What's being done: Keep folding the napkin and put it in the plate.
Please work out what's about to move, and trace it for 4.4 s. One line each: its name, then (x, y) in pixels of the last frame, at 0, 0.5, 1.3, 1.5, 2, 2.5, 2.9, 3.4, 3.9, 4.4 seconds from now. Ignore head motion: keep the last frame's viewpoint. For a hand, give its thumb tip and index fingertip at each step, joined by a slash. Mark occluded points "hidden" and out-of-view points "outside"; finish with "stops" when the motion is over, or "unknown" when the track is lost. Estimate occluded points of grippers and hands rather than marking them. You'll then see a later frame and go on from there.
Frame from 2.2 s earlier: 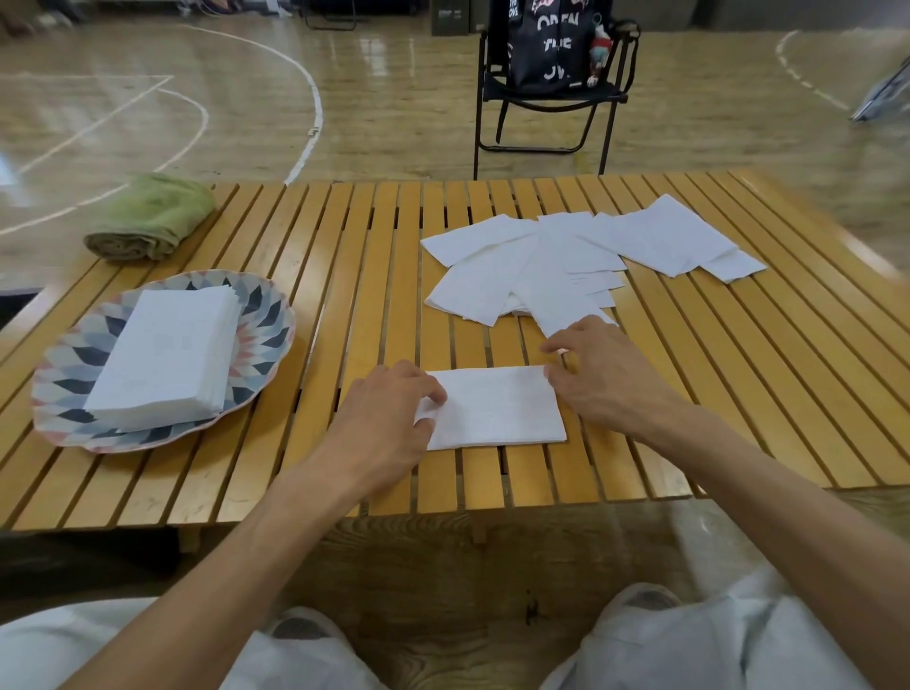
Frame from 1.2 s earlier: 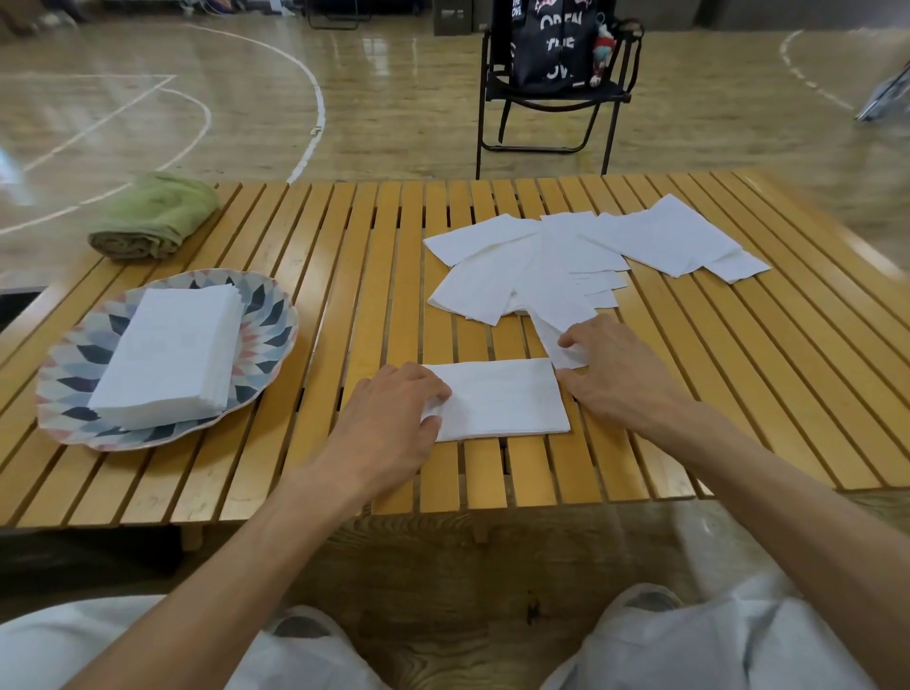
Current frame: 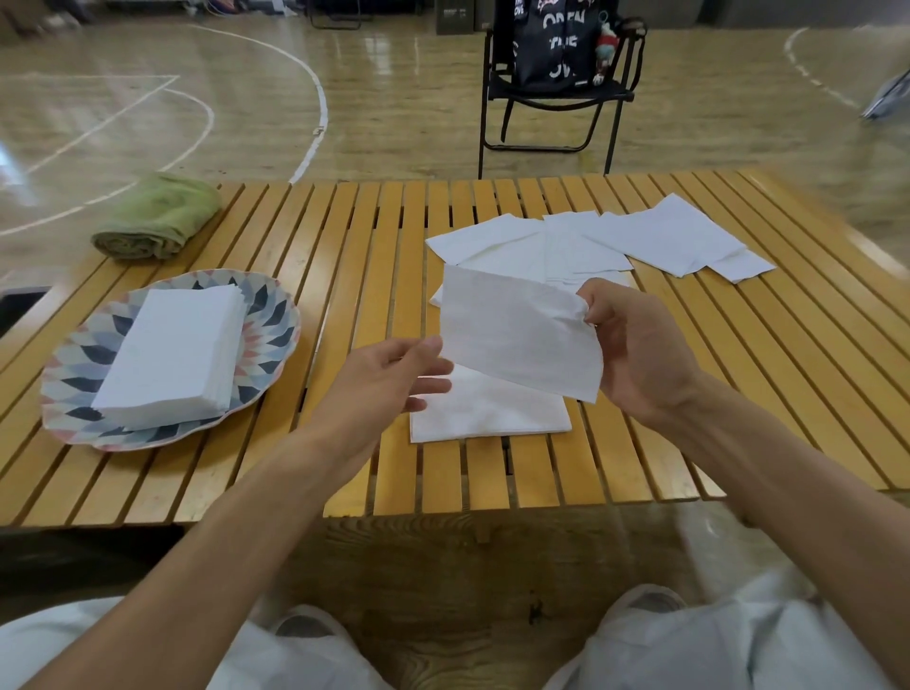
white paper napkin: (519, 333) (511, 343) (492, 342) (486, 358) (495, 387) (492, 394) stops
left hand: (438, 336)/(441, 343) (449, 349)/(453, 340) (434, 336)/(438, 319) (419, 333)/(429, 331) (422, 362)/(422, 366) (425, 370)/(422, 366) (424, 372)/(422, 365) (426, 379)/(414, 355) (448, 408)/(453, 391) (450, 411)/(456, 381)
right hand: (584, 318)/(614, 321) (585, 327)/(600, 326) (535, 338)/(519, 320) (531, 346)/(515, 331) (542, 364)/(547, 361) (544, 374)/(550, 367) (545, 378)/(553, 373) (540, 376)/(553, 363) (533, 411)/(517, 379) (527, 367)/(523, 346)

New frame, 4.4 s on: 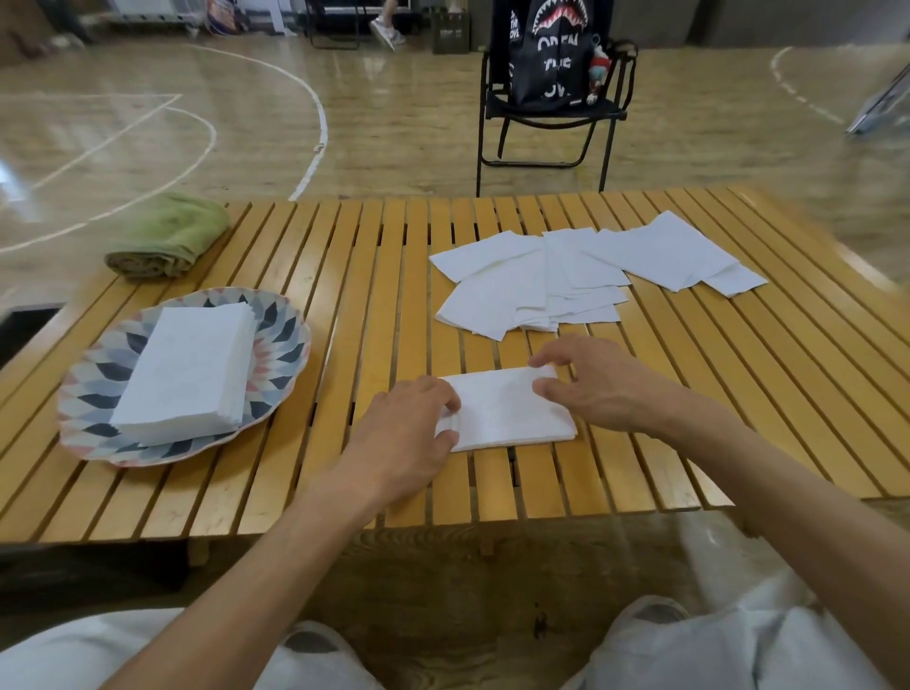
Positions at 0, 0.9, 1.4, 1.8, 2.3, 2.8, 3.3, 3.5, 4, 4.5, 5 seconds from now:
white paper napkin: (489, 297) (488, 281) (525, 354) (522, 362) (500, 374) (495, 373) (497, 396) (497, 400) (500, 404) (479, 409) (479, 409)
left hand: (457, 424)/(463, 394) (450, 423)/(461, 391) (453, 352)/(447, 327) (470, 345)/(486, 359) (463, 350)/(474, 356) (431, 376)/(434, 357) (438, 391)/(427, 375) (442, 397)/(429, 376) (468, 416)/(470, 372) (469, 425)/(471, 379) (461, 424)/(462, 375)
right hand: (532, 380)/(526, 360) (456, 320)/(454, 297) (570, 279)/(576, 306) (576, 297)/(569, 302) (534, 345)/(531, 321) (546, 358)/(542, 363) (544, 376)/(553, 380) (542, 379)/(551, 378) (520, 403)/(513, 370) (516, 369)/(515, 348) (489, 333)/(502, 321)

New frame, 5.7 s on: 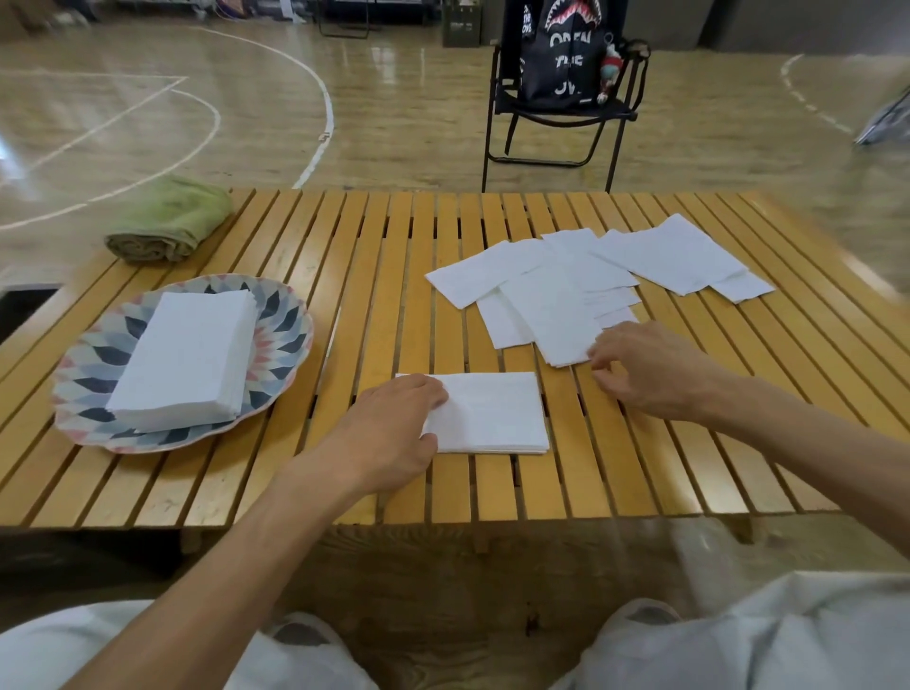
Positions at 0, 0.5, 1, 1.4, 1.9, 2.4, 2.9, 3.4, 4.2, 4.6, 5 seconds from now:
white paper napkin: (547, 306) (542, 300) (560, 298) (585, 297) (497, 341) (444, 324) (479, 328) (482, 382) (468, 413) (484, 420) (484, 420)
left hand: (441, 428)/(450, 381) (446, 426)/(449, 386) (447, 428)/(449, 387) (448, 430)/(450, 388) (413, 303)/(462, 345) (387, 306)/(418, 298) (408, 322)/(424, 319) (409, 367)/(413, 392) (404, 406)/(389, 424) (435, 423)/(443, 397) (435, 427)/(445, 397)
right hand: (600, 366)/(606, 374) (539, 348)/(553, 345) (582, 327)/(579, 338) (638, 268)/(625, 280) (530, 330)/(516, 333) (537, 333)/(534, 321) (526, 375)/(515, 353) (530, 374)/(524, 377) (516, 402)/(541, 419) (571, 363)/(566, 363) (553, 384)/(559, 363)

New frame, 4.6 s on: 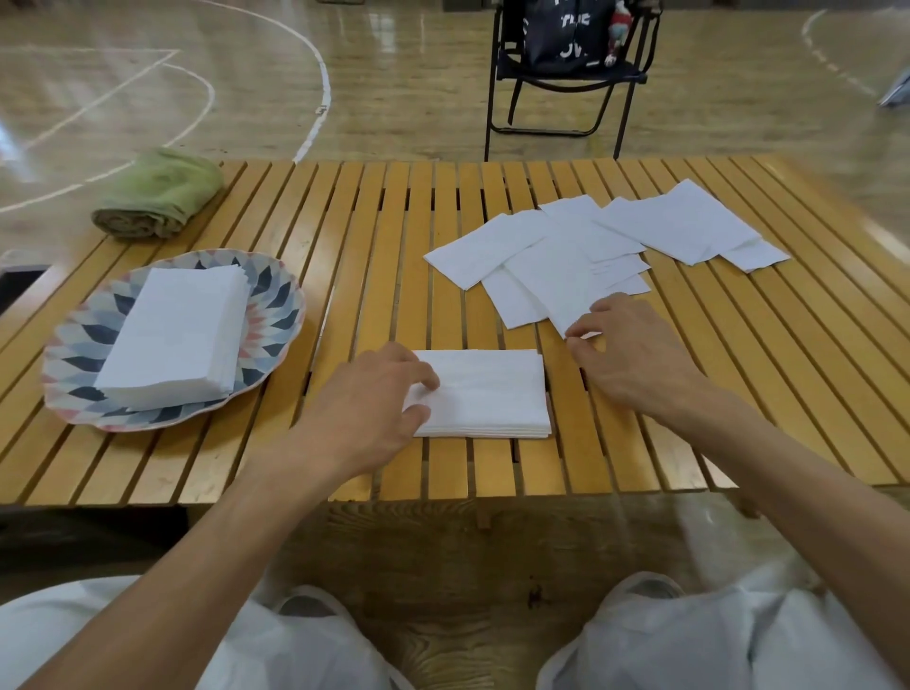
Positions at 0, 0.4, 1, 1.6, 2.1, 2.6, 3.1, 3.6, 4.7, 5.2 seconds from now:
white paper napkin: (563, 282) (565, 283) (571, 291) (566, 304) (563, 303) (563, 302) (563, 303) (561, 300) (571, 330) (505, 342)
left hand: (431, 398)/(440, 372) (431, 402)/(442, 372) (435, 408)/(445, 375) (436, 409)/(445, 374) (437, 411)/(446, 373) (441, 410)/(446, 374) (442, 413)/(447, 373) (443, 411)/(447, 373) (480, 318)/(439, 261) (447, 317)/(466, 289)
right hand: (573, 335)/(568, 336) (554, 358)/(560, 336) (619, 302)/(607, 300) (597, 319)/(595, 326) (582, 353)/(588, 346) (590, 354)/(589, 342) (588, 346)/(585, 347) (587, 344)/(586, 346) (608, 221)/(596, 251) (646, 198)/(661, 267)

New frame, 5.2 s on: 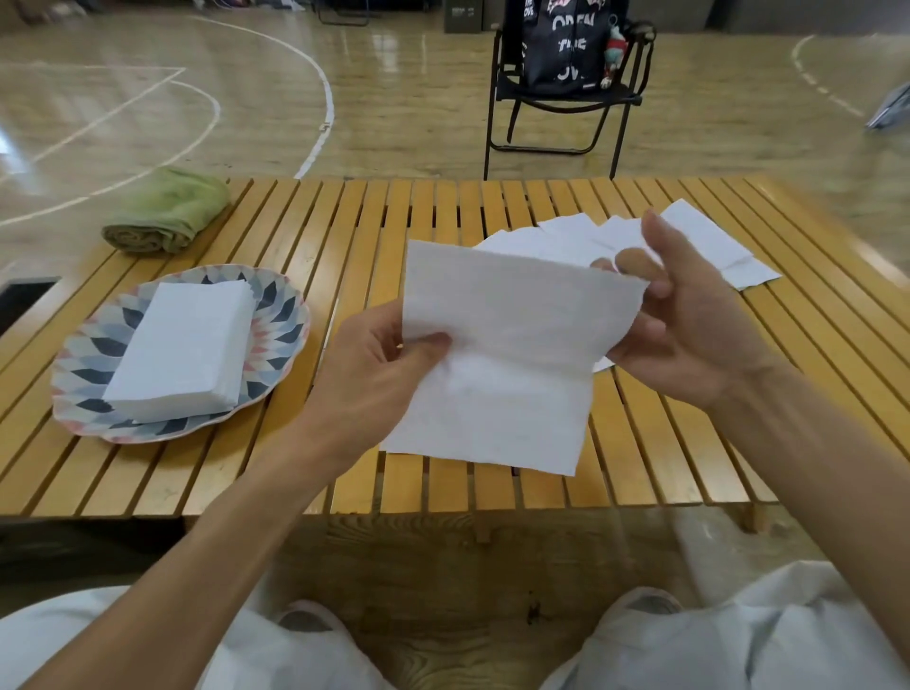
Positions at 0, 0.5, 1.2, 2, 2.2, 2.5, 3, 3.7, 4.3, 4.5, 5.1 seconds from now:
white paper napkin: (505, 359) (457, 362) (478, 375) (471, 407) (473, 408) (486, 408) (482, 415) hidden hidden hidden hidden
stack of folded white napkins: (476, 425) (476, 425) (476, 425) (476, 425) (476, 425) (494, 415) (488, 418) (492, 378) (471, 351) (418, 309) (147, 298)
left hand: (450, 334)/(468, 308) (457, 357)/(475, 347) (408, 339)/(402, 323) (405, 383)/(404, 339) (413, 382)/(406, 338) (443, 386)/(457, 350) (438, 395)/(457, 386) (467, 372)/(466, 359) (447, 367)/(441, 322) (415, 327)/(422, 291) (132, 305)/(96, 269)
right hand: (640, 222)/(655, 288) (527, 331)/(508, 322) (526, 347)/(519, 346) (524, 388)/(528, 367) (526, 385)/(531, 363) (523, 374)/(518, 357) (511, 395)/(511, 365) (502, 349)/(513, 287) (490, 368)/(482, 360) (464, 324)/(467, 331) (220, 298)/(236, 304)

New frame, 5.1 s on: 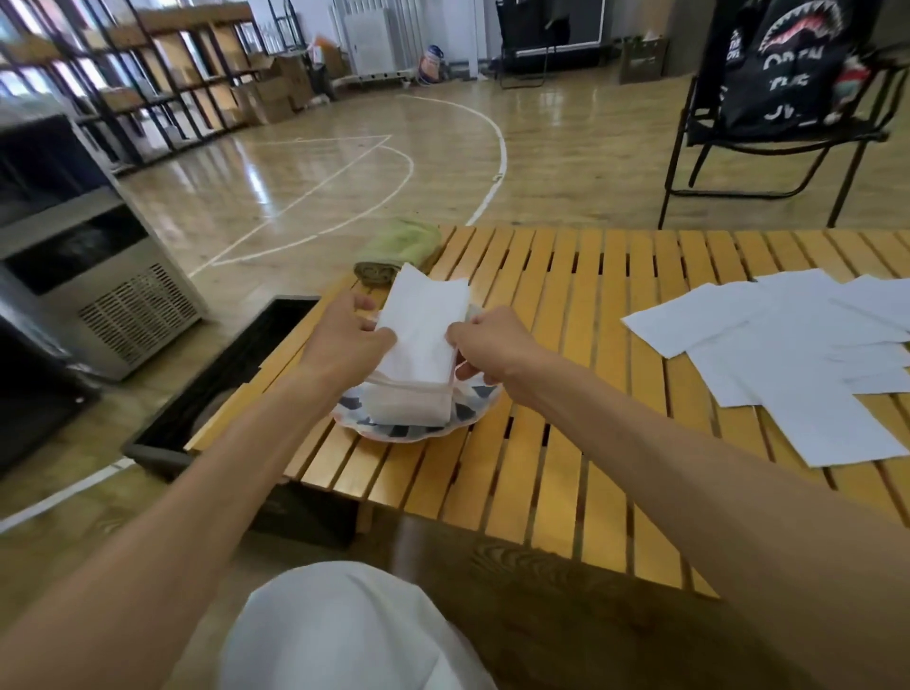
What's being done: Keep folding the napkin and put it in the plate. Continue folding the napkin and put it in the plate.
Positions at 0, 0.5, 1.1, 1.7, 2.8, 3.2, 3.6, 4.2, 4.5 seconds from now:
stack of folded white napkins: (419, 327) (411, 349) (411, 360) stops
white paper napkin: (810, 391) (810, 391) (810, 391) (810, 391) (735, 474) (748, 478) (729, 452) stops
white paper napkin: (690, 317) (690, 317) (690, 317) (690, 317) (690, 317) (690, 317) (672, 324) (734, 322) (777, 406)
left hand: (391, 329)/(373, 299) (385, 353)/(369, 324) (397, 359)/(403, 331) (623, 383)/(633, 354) (696, 471)/(707, 457) (705, 488)/(719, 463) (679, 460)/(690, 436) (681, 402)/(670, 350) (717, 376)/(700, 305)
right hand: (453, 331)/(458, 336) (439, 349)/(445, 355) (420, 358)/(438, 326) (717, 383)/(719, 378) (757, 499)/(748, 500) (752, 372)/(739, 375) (679, 344)/(675, 330) (761, 299)/(754, 310) (795, 370)/(794, 387)

